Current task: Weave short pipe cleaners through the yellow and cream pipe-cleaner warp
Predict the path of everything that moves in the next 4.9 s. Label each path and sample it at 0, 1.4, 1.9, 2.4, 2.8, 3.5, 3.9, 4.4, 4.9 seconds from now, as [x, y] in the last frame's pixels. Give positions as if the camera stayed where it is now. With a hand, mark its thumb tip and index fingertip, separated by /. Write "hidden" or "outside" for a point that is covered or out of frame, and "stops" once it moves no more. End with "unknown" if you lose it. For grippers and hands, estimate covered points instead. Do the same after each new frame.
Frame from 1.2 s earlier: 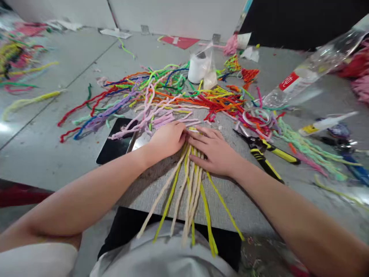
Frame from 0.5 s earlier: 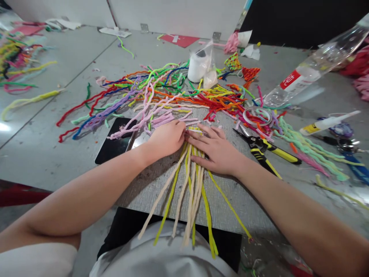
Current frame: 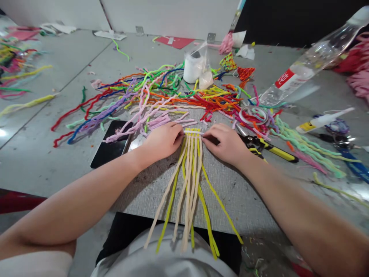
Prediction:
left hand: [181, 136]/[181, 137] [182, 134]/[183, 135] [181, 137]/[184, 137] [182, 145]/[187, 148] [180, 147]/[187, 152] [206, 180]/[201, 149] [209, 199]/[206, 157] stops
right hand: [203, 140]/[203, 140] [201, 136]/[198, 136] [202, 140]/[198, 140] [201, 145]/[193, 148] [201, 146]/[193, 149] [200, 137]/[198, 138] [198, 136]/[195, 139] [192, 136]/[193, 141] [187, 136]/[190, 141]

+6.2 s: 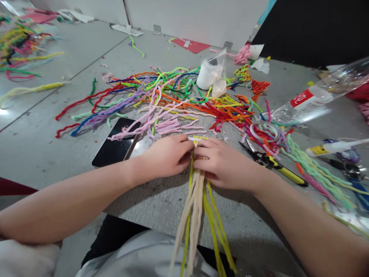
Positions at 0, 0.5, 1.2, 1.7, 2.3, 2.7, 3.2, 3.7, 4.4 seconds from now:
yellow and cream pipe-cleaner weaving: [197, 185] [206, 185] [208, 185] [203, 186] [202, 184] [202, 184] [202, 184] [198, 184] [198, 184]
left hand: [187, 156]/[187, 156] [194, 166]/[199, 163] [189, 168]/[196, 162] [189, 168]/[193, 164] [191, 172]/[192, 170] [192, 174]/[194, 171] [192, 174]/[193, 172] [193, 172]/[195, 163] [194, 174]/[194, 166]
right hand: [200, 171]/[197, 172] [203, 160]/[201, 156] [203, 175]/[203, 165] [210, 162]/[205, 159] [206, 167]/[203, 154] [205, 168]/[205, 159] [206, 167]/[206, 157] [206, 167]/[203, 155] [205, 168]/[200, 152]

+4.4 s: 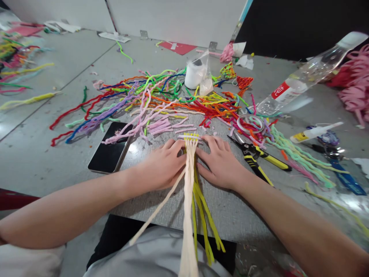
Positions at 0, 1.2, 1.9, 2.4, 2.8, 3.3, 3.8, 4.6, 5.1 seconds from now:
left hand: [186, 169]/[186, 161] [182, 161]/[185, 160] [184, 158]/[187, 157] [182, 160]/[184, 159] [180, 160]/[182, 160] [179, 168]/[183, 171] [181, 165]/[186, 166] [179, 168]/[182, 173] [173, 190]/[175, 200]
right hand: [197, 163]/[191, 149] [201, 156]/[197, 146] [198, 162]/[193, 160] [197, 165]/[195, 163] [197, 165]/[194, 165] [200, 190]/[207, 192] [205, 172]/[205, 175] [196, 180]/[198, 179] [193, 184]/[197, 188]

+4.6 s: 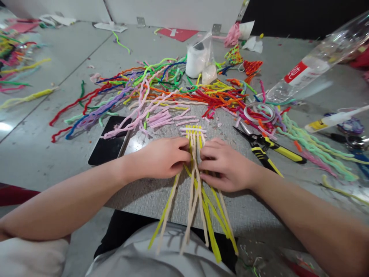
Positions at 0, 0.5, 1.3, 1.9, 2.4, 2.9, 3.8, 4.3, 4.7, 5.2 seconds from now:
left hand: [181, 162]/[184, 167] [175, 185]/[177, 195] [180, 180]/[182, 185] [178, 179]/[184, 181] [178, 191]/[178, 195] [189, 166]/[187, 161] [185, 160]/[187, 154] [187, 162]/[188, 151] [183, 159]/[187, 158] [183, 156]/[185, 154]
right hand: [198, 174]/[201, 174] [195, 179]/[200, 182] [195, 183]/[201, 182] [191, 200]/[195, 186] [196, 188]/[199, 190] [199, 164]/[197, 163] [195, 163]/[191, 151] [195, 165]/[191, 147] [199, 170]/[194, 170] [196, 172]/[190, 165]

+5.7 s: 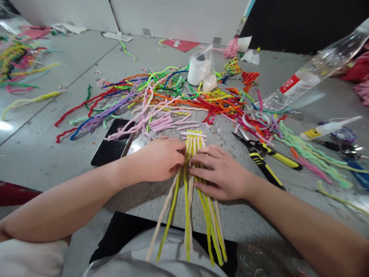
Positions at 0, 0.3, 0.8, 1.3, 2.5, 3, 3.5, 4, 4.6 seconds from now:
left hand: [177, 164]/[176, 168] [180, 167]/[179, 167] [178, 165]/[182, 168] [176, 174]/[182, 180] [188, 188]/[188, 181] [184, 178]/[186, 178] [188, 173]/[191, 173] [186, 171]/[188, 172] [189, 171]/[190, 168]
right hand: [194, 182]/[189, 173] [195, 190]/[187, 181] [195, 201]/[187, 198] [200, 191]/[191, 189] [200, 170]/[200, 173] [197, 180]/[197, 181] [198, 167]/[200, 172] [199, 177]/[195, 178] [197, 182]/[196, 180]

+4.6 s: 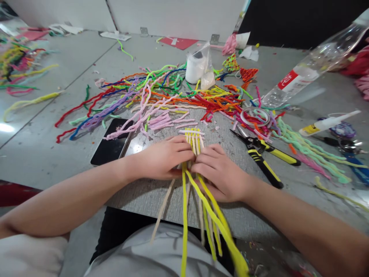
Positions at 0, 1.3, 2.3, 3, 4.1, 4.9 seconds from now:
left hand: [187, 168]/[188, 165] [189, 169]/[188, 166] [194, 166]/[194, 163] [184, 167]/[194, 168] [177, 179]/[182, 179] [181, 182]/[188, 182]
right hand: [194, 178]/[193, 177] [198, 173]/[196, 176] [203, 160]/[202, 163] [203, 163]/[198, 166] [200, 172]/[198, 172] [201, 162]/[202, 165]

